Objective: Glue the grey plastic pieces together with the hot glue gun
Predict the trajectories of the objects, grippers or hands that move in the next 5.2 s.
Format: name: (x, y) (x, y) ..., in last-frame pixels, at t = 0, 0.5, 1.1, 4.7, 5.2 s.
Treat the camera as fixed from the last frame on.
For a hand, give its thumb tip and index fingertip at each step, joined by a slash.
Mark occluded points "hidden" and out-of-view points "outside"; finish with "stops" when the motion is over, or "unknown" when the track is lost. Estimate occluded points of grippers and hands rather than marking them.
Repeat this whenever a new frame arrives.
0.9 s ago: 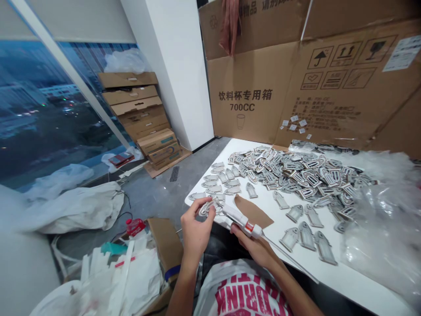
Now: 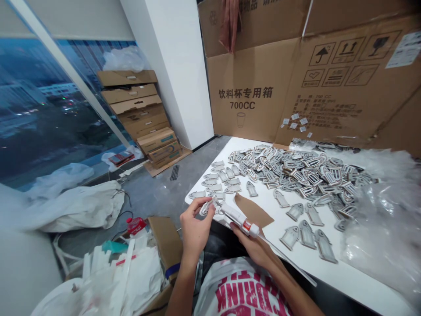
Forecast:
white hot glue gun: (239, 219) (239, 220) (263, 210) hidden hidden
grey arch-shaped plastic piece: (207, 207) (207, 207) (197, 205) hidden hidden
grey arch-shaped plastic piece: (282, 199) (282, 199) (282, 199) (180, 201) (192, 207)
left hand: (213, 205)/(212, 201) (214, 204)/(213, 200) (205, 201)/(203, 197) (190, 200)/(188, 200) (197, 208)/(193, 208)
right hand: (232, 224)/(241, 237) (233, 224)/(240, 237) (250, 210)/(245, 219) unknown

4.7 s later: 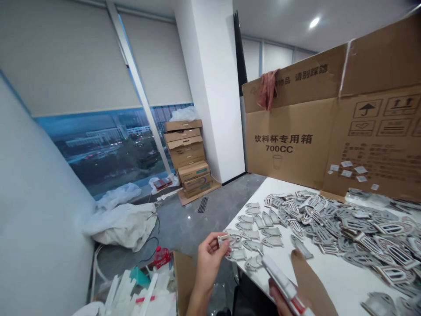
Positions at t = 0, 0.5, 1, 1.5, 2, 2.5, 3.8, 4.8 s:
white hot glue gun: hidden hidden (288, 286) (285, 285) (286, 283) (286, 283) hidden (278, 281)
grey arch-shaped plastic piece: (225, 239) (237, 248) (249, 241) (252, 243) (254, 243) (254, 243) (242, 245) (243, 248)
left hand: (232, 240)/(228, 238) (240, 252)/(234, 250) (251, 246)/(245, 242) (253, 247)/(248, 245) (255, 249)/(250, 246) (255, 248)/(250, 245) (248, 245)/(247, 235) (250, 246)/(249, 240)

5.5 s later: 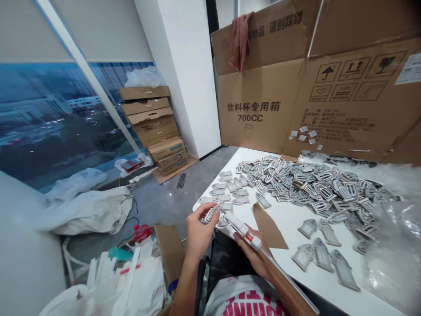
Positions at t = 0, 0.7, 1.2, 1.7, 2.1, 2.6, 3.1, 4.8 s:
white hot glue gun: (243, 231) (244, 230) (279, 230) (284, 226) (291, 235) (292, 231) (291, 230) hidden
grey arch-shaped plastic piece: (210, 213) (211, 213) (227, 211) (253, 213) hidden hidden hidden hidden
grey arch-shaped plastic piece: (262, 200) (262, 200) (262, 200) (262, 200) (262, 199) (262, 198) (262, 196) (271, 200)
left hand: (219, 211)/(218, 206) (219, 210)/(218, 205) (232, 214)/(233, 207) (248, 218)/(255, 213) (266, 207)/(267, 208) (270, 203)/(269, 195) (266, 204)/(261, 191) (277, 203)/(274, 196)
right hand: (235, 234)/(237, 241) (235, 235)/(240, 243) (267, 226)/(262, 240) (272, 222)/(264, 227) (278, 229)/(265, 234) (282, 226)/(268, 232) (282, 225)/(269, 232) unknown

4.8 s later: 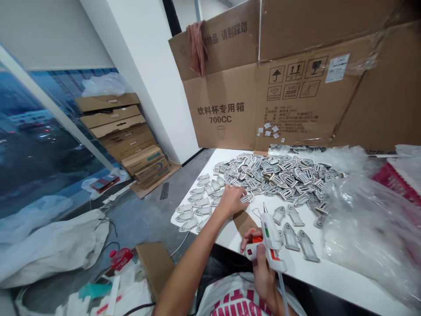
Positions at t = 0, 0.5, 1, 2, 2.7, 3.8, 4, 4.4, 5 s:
white hot glue gun: hidden hidden (267, 238) (265, 238) (265, 237) (274, 255) (263, 234) (238, 231) (237, 232)
grey arch-shaped plastic piece: (245, 198) (227, 187) (225, 190) (222, 191) (238, 194) (234, 195) stops
grey arch-shaped plastic piece: (280, 239) (280, 239) (280, 239) (280, 239) (280, 239) (265, 214) (225, 204) (198, 213) (205, 215)
left hand: (251, 200)/(249, 193) (230, 183)/(229, 180) (228, 183)/(227, 181) (225, 186)/(224, 183) (243, 192)/(242, 186) (261, 221)/(262, 214) (228, 203)/(227, 199) (205, 209)/(201, 206) (209, 215)/(208, 211)

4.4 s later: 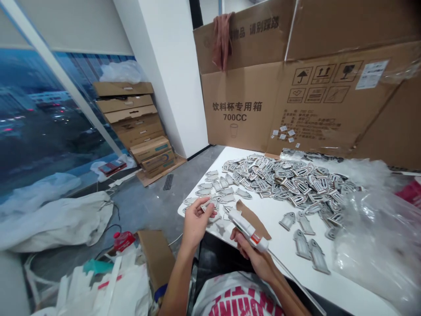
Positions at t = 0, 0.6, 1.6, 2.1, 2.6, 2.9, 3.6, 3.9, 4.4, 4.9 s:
white hot glue gun: (247, 229) (246, 230) (247, 229) (246, 229) (274, 229) (248, 235) (241, 234) stops
grey arch-shaped plastic piece: (209, 206) (216, 209) (219, 207) (219, 207) (207, 209) (207, 209) (207, 217) stops
left hand: (215, 203)/(211, 200) (219, 209)/(217, 206) (222, 211)/(220, 207) (222, 210)/(220, 206) (213, 207)/(208, 205) (212, 211)/(212, 208) stops
right hand: (237, 234)/(233, 241) (237, 234)/(236, 245) (237, 234)/(238, 247) (237, 233)/(240, 247) (263, 224)/(253, 225) (238, 240)/(233, 244) (233, 239)/(235, 247) stops

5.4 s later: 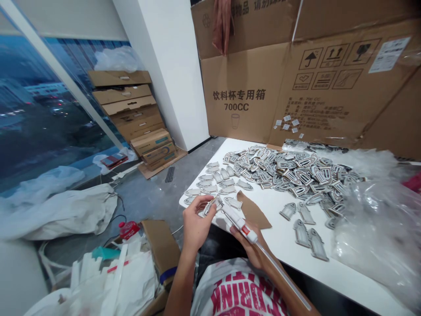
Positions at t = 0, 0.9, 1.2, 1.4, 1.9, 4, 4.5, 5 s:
white hot glue gun: (239, 222) (257, 214) (263, 211) (267, 209) (262, 209) (284, 230) (264, 225) (252, 229)
grey arch-shaped plastic piece: (209, 206) (197, 206) (195, 204) (195, 201) (225, 215) hidden (225, 212) (225, 212)
grey arch-shaped plastic piece: (288, 211) (288, 211) (288, 211) (288, 211) (288, 211) (269, 197) (211, 198) (211, 201)
left hand: (215, 203)/(214, 200) (207, 201)/(204, 196) (205, 199)/(202, 195) (200, 196)/(199, 193) (228, 216)/(233, 213) (263, 202)/(258, 197) (214, 200)/(210, 196) (214, 203)/(209, 201)

